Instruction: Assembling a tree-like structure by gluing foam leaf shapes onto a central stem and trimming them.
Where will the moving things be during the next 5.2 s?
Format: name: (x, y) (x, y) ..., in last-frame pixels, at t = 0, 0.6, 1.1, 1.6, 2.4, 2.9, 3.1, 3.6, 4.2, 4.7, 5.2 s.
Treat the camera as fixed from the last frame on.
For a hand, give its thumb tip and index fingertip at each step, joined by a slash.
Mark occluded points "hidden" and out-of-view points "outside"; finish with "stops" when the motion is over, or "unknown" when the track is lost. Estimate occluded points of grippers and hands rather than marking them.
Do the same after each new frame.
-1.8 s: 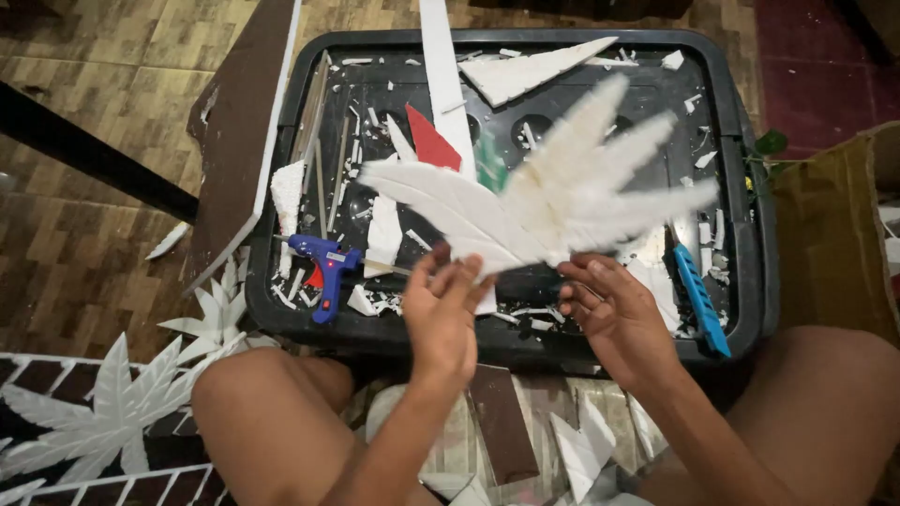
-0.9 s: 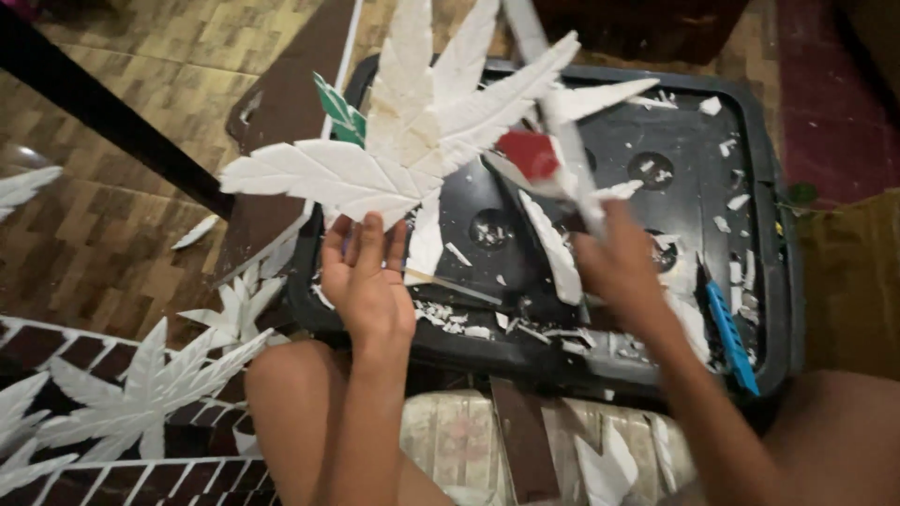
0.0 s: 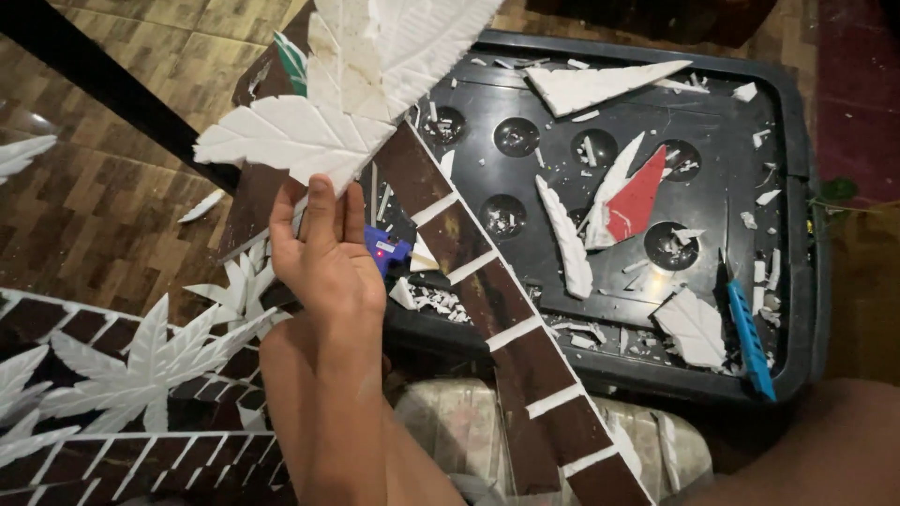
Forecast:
white foam leaf cluster with green leaf: (352, 98) (345, 102) (365, 104) (504, 165) (612, 215) (634, 218) (639, 220) (634, 220) (582, 174) (659, 164) (687, 112)
long brown stem with white stripes: hidden hidden (590, 276) (620, 237) (640, 266) stops
blue utility knife: (747, 332) (747, 332) (747, 332) (747, 332) (747, 332) (747, 332) (747, 332) (747, 332) (744, 286) (756, 287) (696, 357)
left hand: (315, 177)/(292, 182) (320, 180)/(284, 178) (339, 181)/(298, 178) (414, 206)/(401, 192) (539, 253)/(522, 231) (565, 264)/(537, 235) (566, 267)/(534, 238) (577, 266)/(542, 242) (527, 238)/(503, 220) (618, 234)/(577, 228) (629, 208)/(621, 206)

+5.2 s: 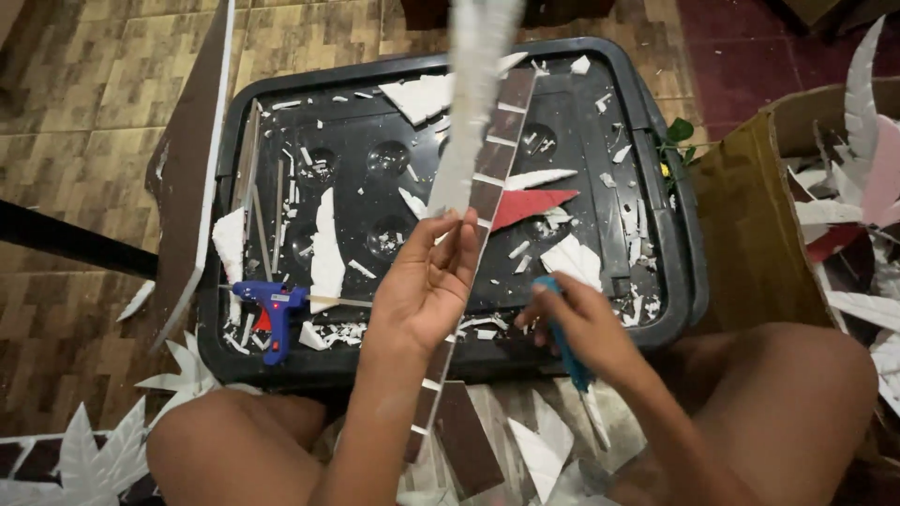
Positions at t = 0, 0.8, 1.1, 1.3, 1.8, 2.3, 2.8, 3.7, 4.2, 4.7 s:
white foam leaf cluster with green leaf: (468, 119) (582, 201) (684, 188) (687, 182) (745, 176) (631, 218) (530, 227) stops
long brown stem with white stripes: (475, 239) (475, 239) (462, 266) (442, 260) (378, 231) stops
blue utility knife: (562, 337) (653, 270) (749, 267) (747, 264) (774, 268) (708, 272) (620, 248) (611, 259) (585, 241) (577, 232)
broad white foam leaf scrap: (571, 261) (571, 261) (571, 261) (571, 261) (593, 279) (618, 323) stops
left hand: (448, 219)/(449, 217) (599, 339)/(578, 312) (472, 327)/(426, 284) (437, 311)/(396, 277) (622, 299)/(580, 242) (493, 238)/(470, 232) (551, 219)/(550, 196) (547, 212)/(534, 199) stops
right hand: (540, 288)/(533, 304) (617, 248)/(642, 249) (730, 224)/(749, 236) (738, 220)/(758, 234) (790, 216)/(797, 224) (675, 235)/(701, 244) (592, 213)/(600, 223) (590, 256)/(593, 243) (582, 244)/(585, 256) (580, 240)/(587, 259)

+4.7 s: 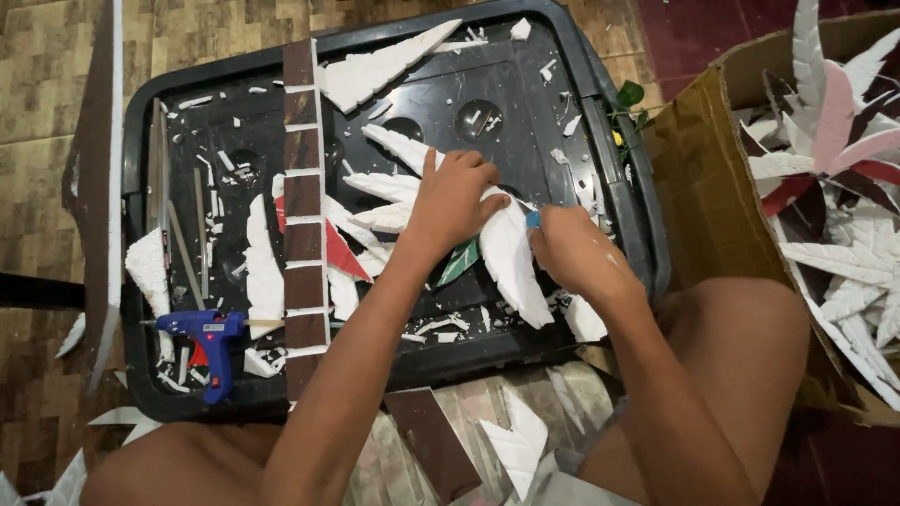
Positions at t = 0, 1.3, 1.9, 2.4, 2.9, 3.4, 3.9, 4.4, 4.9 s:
blue utility knife: (537, 225) (536, 239) (545, 257) (549, 263) (547, 222) (535, 226) (530, 225) (530, 226) (534, 232)
left hand: (505, 200)/(494, 187) (500, 202)/(491, 187) (498, 202)/(491, 187) (498, 202)/(490, 187) (499, 195)/(492, 188) (508, 271)/(490, 185) (505, 291)/(489, 188) stops
right hand: (542, 231)/(551, 249) (550, 255)/(563, 262) (557, 271)/(566, 283) (566, 284)/(570, 289) (546, 243)/(554, 252) (543, 232)/(549, 253) (542, 235)/(552, 258) (540, 235)/(551, 257) (545, 244)/(555, 265)

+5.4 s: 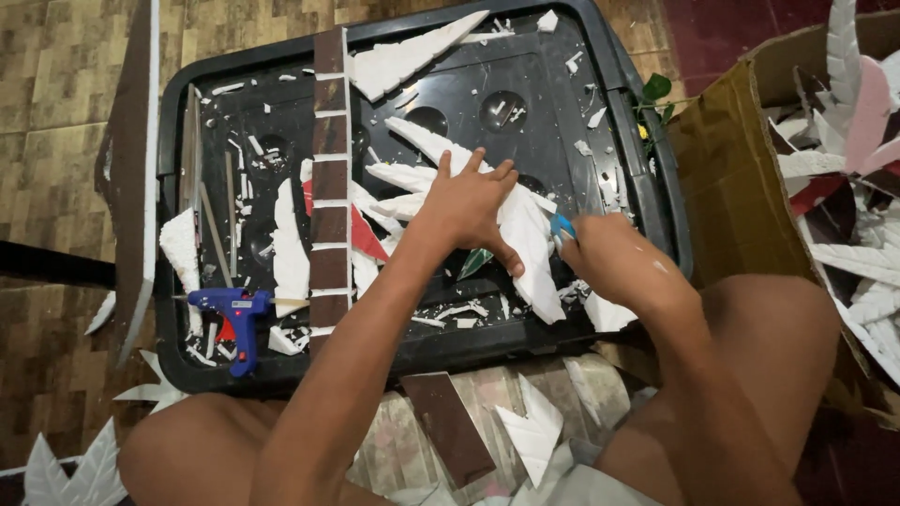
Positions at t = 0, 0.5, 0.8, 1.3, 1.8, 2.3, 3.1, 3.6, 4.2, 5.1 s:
white foam leaf cluster with green leaf: (509, 208) (510, 208) (508, 209) (508, 208) (507, 209) (509, 208) (489, 266) (490, 340) (441, 247) (421, 215)
blue utility knife: (564, 228) (559, 219) (559, 225) (563, 237) (568, 251) (582, 275) (571, 234) stops
small triangular foam offcut: hidden hidden hidden hidden hidden hidden (548, 251) (610, 230) (550, 131) (550, 131)
left hand: (529, 280)/(514, 177) (530, 280)/(516, 177) (528, 278)/(514, 176) (524, 280)/(514, 178) (525, 280)/(515, 179) (523, 280)/(513, 178) (513, 256)/(503, 237) (501, 301)/(486, 287) (384, 265)/(375, 247) (389, 269)/(385, 250)
right hand: (575, 242)/(587, 264) (571, 233)/(580, 255) (570, 239)/(584, 261) (574, 259)/(584, 270) (579, 272)/(589, 281) (581, 293)/(592, 298) (549, 271)/(538, 259) (599, 248)/(590, 241) (602, 226)/(592, 215) (583, 228)/(577, 212)

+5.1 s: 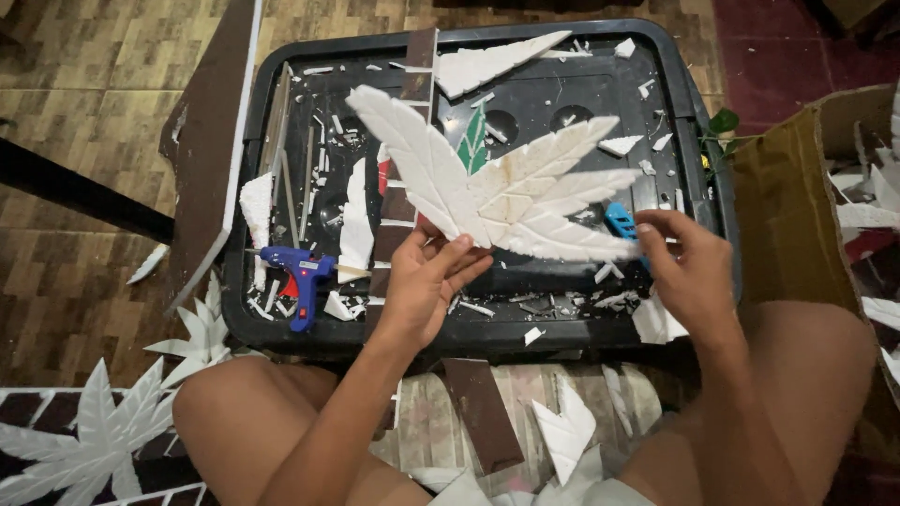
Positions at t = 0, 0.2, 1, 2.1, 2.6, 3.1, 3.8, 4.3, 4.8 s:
white foam leaf cluster with green leaf: (499, 197) (507, 237) (522, 258) (531, 241) stops
blue utility knife: (623, 225) (623, 225) (648, 267) (604, 272) (593, 268) (588, 262) (586, 261) (586, 268) (592, 292)
left hand: (464, 241)/(458, 225) (452, 230)/(455, 225) (559, 237)/(562, 235) (559, 282)/(548, 230) (562, 303)/(548, 233) (562, 312)/(551, 234) stops
right hand: (648, 233)/(644, 218) (659, 218)/(659, 209) (660, 272)/(641, 267) (611, 292)/(597, 253) (603, 286)/(592, 244) (598, 291)/(587, 244) (595, 286)/(586, 249) (597, 296)/(589, 255) (599, 326)/(593, 287)

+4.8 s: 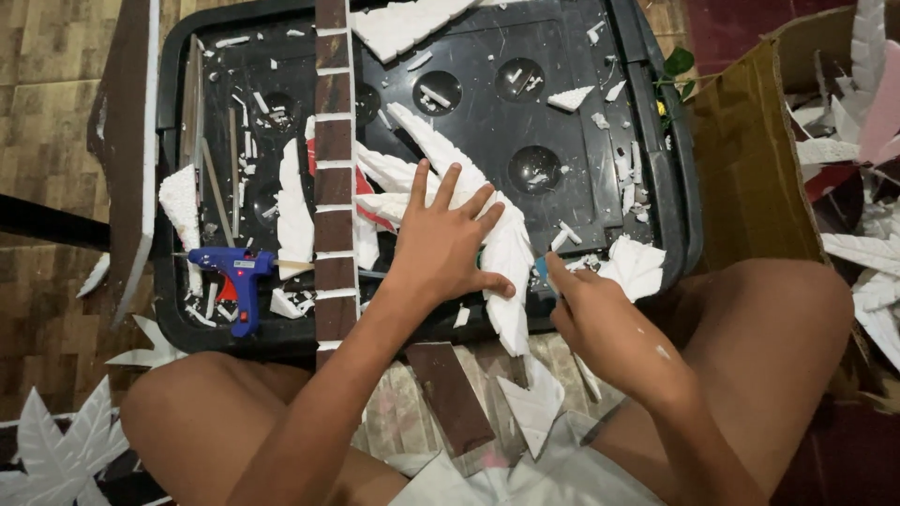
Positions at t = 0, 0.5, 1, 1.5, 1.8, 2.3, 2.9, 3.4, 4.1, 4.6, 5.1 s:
white foam leaf cluster with green leaf: (482, 219) (483, 220) (484, 218) (484, 220) (484, 221) (485, 222) (482, 222) (482, 222) (482, 219) (477, 227) (462, 234)
blue utility knife: (546, 273) (549, 293) (559, 252) (537, 239) (537, 239) (537, 242) (535, 258) (542, 281) (570, 320) (565, 185) (574, 208)
left hand: (516, 293)/(497, 208) (508, 297)/(496, 202) (511, 294)/(498, 206) (514, 295)/(499, 209) (514, 294)/(499, 209) (514, 293)/(499, 210) (514, 294)/(499, 210) (512, 293)/(498, 211) (506, 299)/(498, 203) (505, 300)/(491, 185) (495, 297)/(494, 193)
right hand: (557, 306)/(551, 264) (565, 337)/(553, 282) (568, 289)/(561, 232) (542, 256)/(537, 212) (544, 259)/(534, 213) (545, 264)/(537, 221) (548, 290)/(542, 243) (552, 315)/(546, 262) (580, 358)/(570, 294) (555, 228)/(553, 198) (504, 243)/(505, 234)

